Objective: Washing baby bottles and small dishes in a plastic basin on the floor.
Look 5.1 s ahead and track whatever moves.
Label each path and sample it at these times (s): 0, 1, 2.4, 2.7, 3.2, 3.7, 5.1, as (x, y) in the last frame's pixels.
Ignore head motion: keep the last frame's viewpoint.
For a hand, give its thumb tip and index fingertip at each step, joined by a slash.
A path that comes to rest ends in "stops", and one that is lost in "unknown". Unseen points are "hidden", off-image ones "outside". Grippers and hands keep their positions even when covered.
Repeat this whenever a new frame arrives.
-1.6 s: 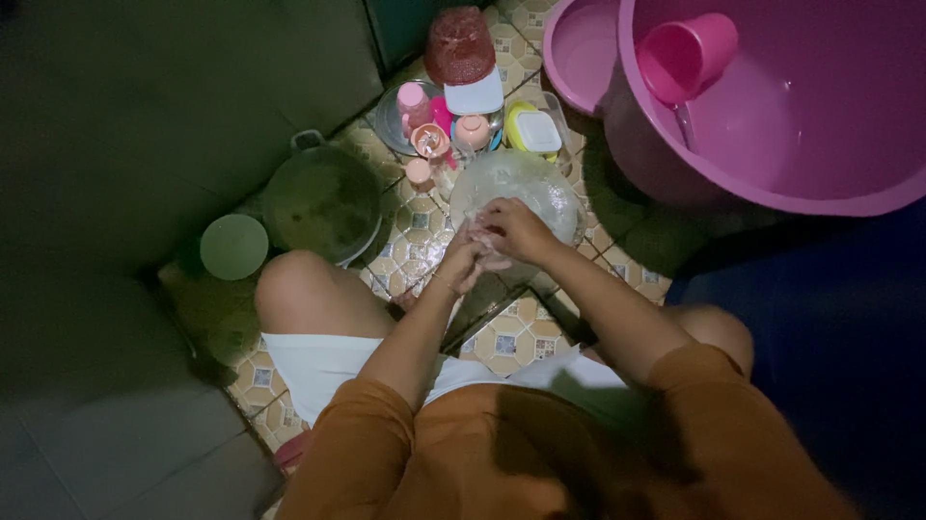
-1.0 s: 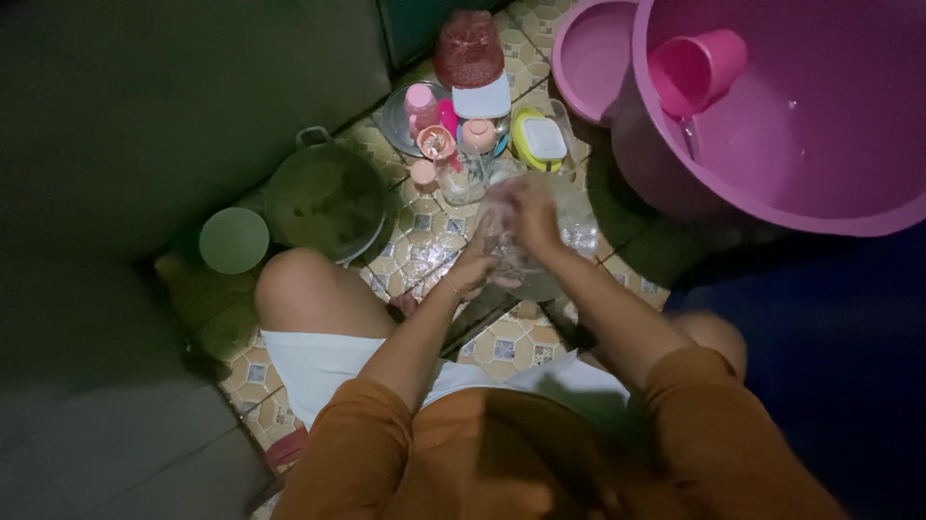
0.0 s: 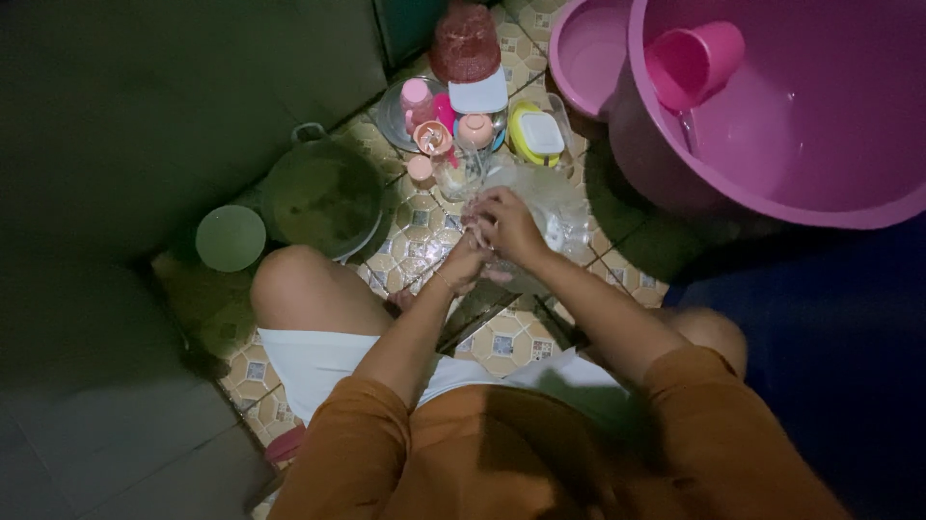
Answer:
clear glass plate: (530, 231) (525, 228) (522, 235) (532, 212) (539, 210) (535, 208) (517, 200)
pink soapy sponge: (476, 220) (505, 198) (511, 197) (486, 209) (495, 206) (496, 196) (495, 227)
left hand: (496, 258)/(491, 215) (500, 258)/(495, 202) (502, 261)/(494, 210) (510, 247)/(512, 207) (512, 241)/(504, 193) (508, 242)/(497, 189) (500, 236)/(477, 187)
right hand: (489, 214)/(480, 205) (506, 205)/(500, 189) (511, 198)/(509, 189) (493, 213)/(489, 195) (501, 205)/(497, 189) (503, 192)/(498, 182) (504, 242)/(496, 222)

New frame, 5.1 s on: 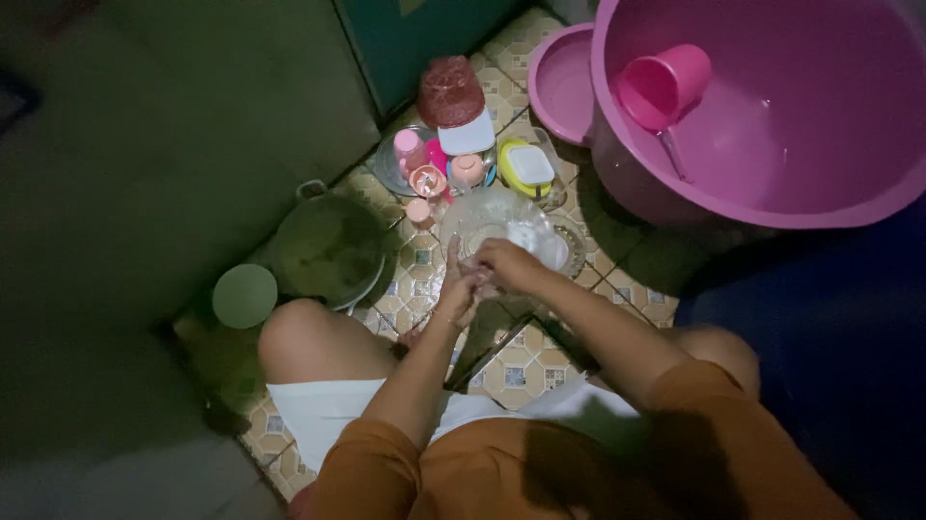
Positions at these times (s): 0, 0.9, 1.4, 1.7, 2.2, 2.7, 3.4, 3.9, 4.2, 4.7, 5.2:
clear glass plate: (495, 241) (484, 228) (495, 243) (483, 242) (514, 265) (513, 264) (514, 269) (515, 273) (505, 267) stops
pink soapy sponge: (476, 270) (490, 250) (505, 260) (493, 259) (458, 258) (471, 249) (454, 269) (467, 250) (450, 269) (477, 247) (464, 270)
left hand: (484, 277)/(456, 235) (470, 273)/(455, 231) (459, 264)/(449, 229) (457, 263)/(443, 231) (483, 290)/(486, 263) (484, 290)/(474, 251) (484, 294)/(482, 262) (486, 290)/(490, 271) (476, 294)/(472, 259) (477, 296)/(466, 249) (476, 293)/(461, 248)
right hand: (487, 283)/(476, 265) (530, 231)/(528, 195) (542, 230)/(534, 208) (510, 271)/(493, 250) (470, 264)/(460, 245) (476, 252)/(467, 230) (466, 270)/(451, 255) (472, 258)/(460, 245) (466, 270)/(453, 255) (487, 259)/(475, 248) (472, 267)/(466, 256)

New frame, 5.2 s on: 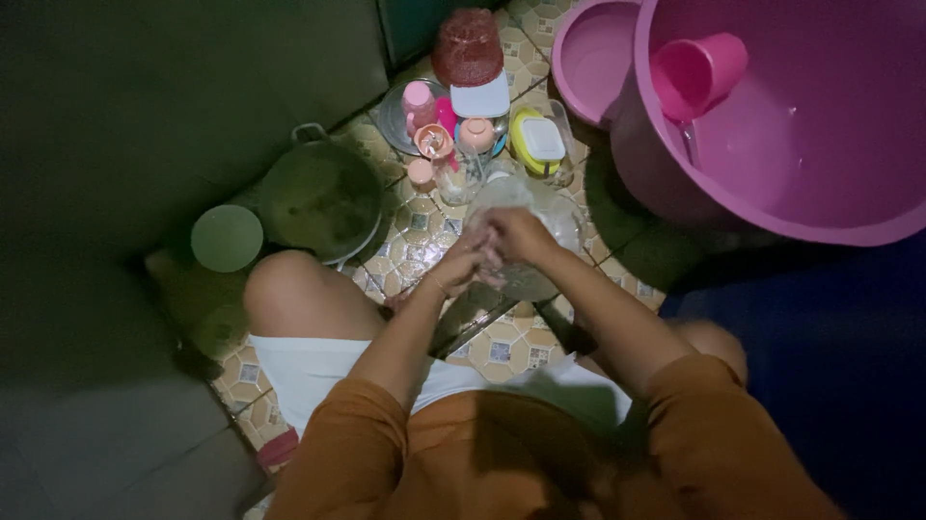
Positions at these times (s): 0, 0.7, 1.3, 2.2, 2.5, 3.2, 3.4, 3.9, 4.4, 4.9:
pink soapy sponge: (485, 234) (493, 220) (486, 213) (551, 196) (502, 206) (469, 220) (519, 198) (511, 199) (490, 220) (477, 237)
right hand: (494, 233)/(489, 220) (497, 223)/(494, 211) (499, 212)/(489, 198) (551, 209)/(557, 197) (506, 209)/(496, 195) (484, 223)/(477, 203) (514, 204)/(509, 189) (509, 213)/(499, 194) (496, 226)/(489, 207) (488, 236)/(479, 220)

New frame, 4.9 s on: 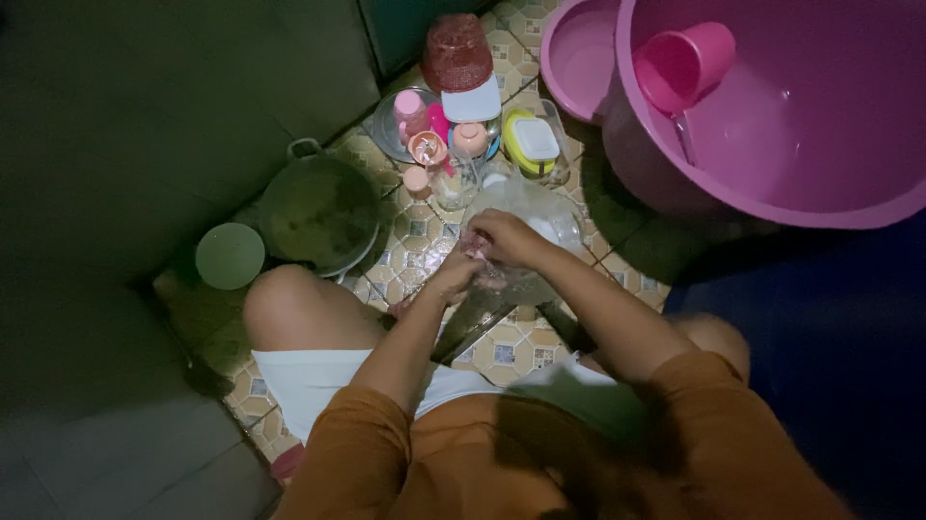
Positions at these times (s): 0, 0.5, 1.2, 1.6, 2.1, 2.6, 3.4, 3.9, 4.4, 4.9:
clear glass plate: (521, 241) (524, 245) (518, 242) (502, 219) (516, 232) (493, 203) (505, 216) (505, 218) (516, 229) (522, 236)
pink soapy sponge: (475, 241) (481, 226) (473, 242) (473, 242) (498, 215) (491, 227) (511, 232) (501, 204) (479, 228) (470, 229)
left hand: (490, 266)/(489, 227) (489, 266)/(485, 223) (488, 265)/(491, 231) (476, 249)/(460, 202) (484, 255)/(475, 204) (467, 241)/(451, 192) (462, 227)/(467, 193) (470, 244)/(464, 193) (481, 253)/(479, 211) (483, 257)/(481, 218)
right hand: (485, 239)/(475, 224) (491, 233)/(479, 215) (484, 242)/(473, 225) (483, 251)/(475, 232) (504, 219)/(497, 207) (512, 212)/(514, 195) (550, 193)/(549, 184) (498, 206)/(491, 205) (493, 222)/(486, 207) (479, 229)/(473, 213)

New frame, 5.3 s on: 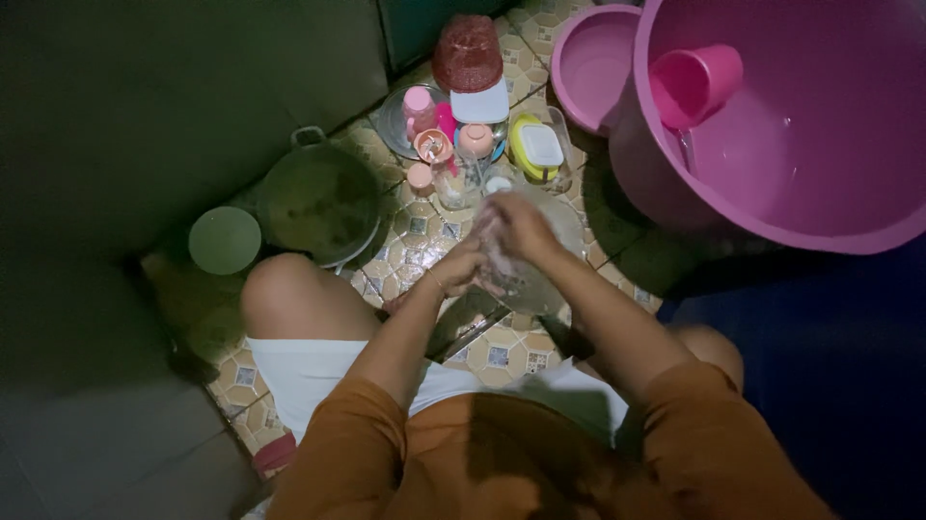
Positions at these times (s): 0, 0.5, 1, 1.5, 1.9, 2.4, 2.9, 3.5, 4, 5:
pink soapy sponge: (489, 221) (500, 207) (496, 211) (477, 232) (479, 241) (491, 231) (477, 240) (492, 219) (501, 208) (480, 222)
right hand: (491, 224)/(483, 205) (497, 213)/(489, 199) (500, 218)/(492, 202) (492, 228)/(485, 216) (490, 241)/(486, 226) (493, 240)/(489, 224) (484, 241)/(482, 226) (489, 226)/(484, 199) (501, 223)/(490, 199) (483, 228)/(480, 215)

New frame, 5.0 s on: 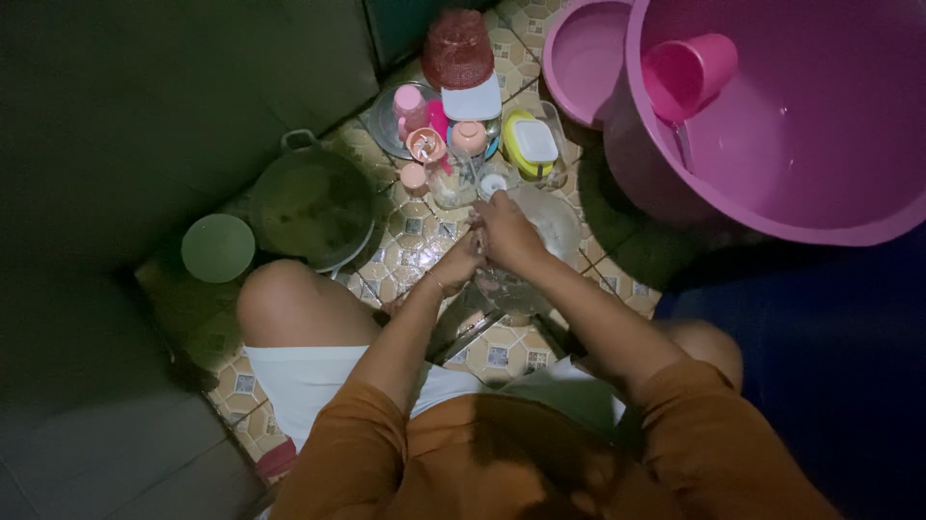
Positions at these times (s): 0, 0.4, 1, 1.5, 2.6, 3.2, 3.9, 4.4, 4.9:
clear glass plate: (522, 253) (522, 248) (526, 258) (523, 252) (515, 245) (516, 249) (521, 254) (514, 231) (513, 227)
pink soapy sponge: (479, 220) (542, 191) (514, 195) (498, 204) (515, 184) (526, 188) (525, 195) (524, 174) (513, 184)
left hand: (491, 263)/(498, 224) (493, 259)/(489, 207) (494, 264)/(494, 215) (492, 258)/(490, 215) (487, 257)/(481, 205) (486, 260)/(487, 208) (491, 274)/(503, 218) (481, 260)/(485, 199) (476, 254)/(472, 199)
right hand: (482, 226)/(479, 212) (539, 195)/(540, 179) (509, 209)/(504, 194) (503, 214)/(498, 197) (515, 196)/(507, 182) (524, 189)/(522, 183) (525, 210)/(517, 194) (520, 179)/(518, 167) (513, 195)/(505, 184)

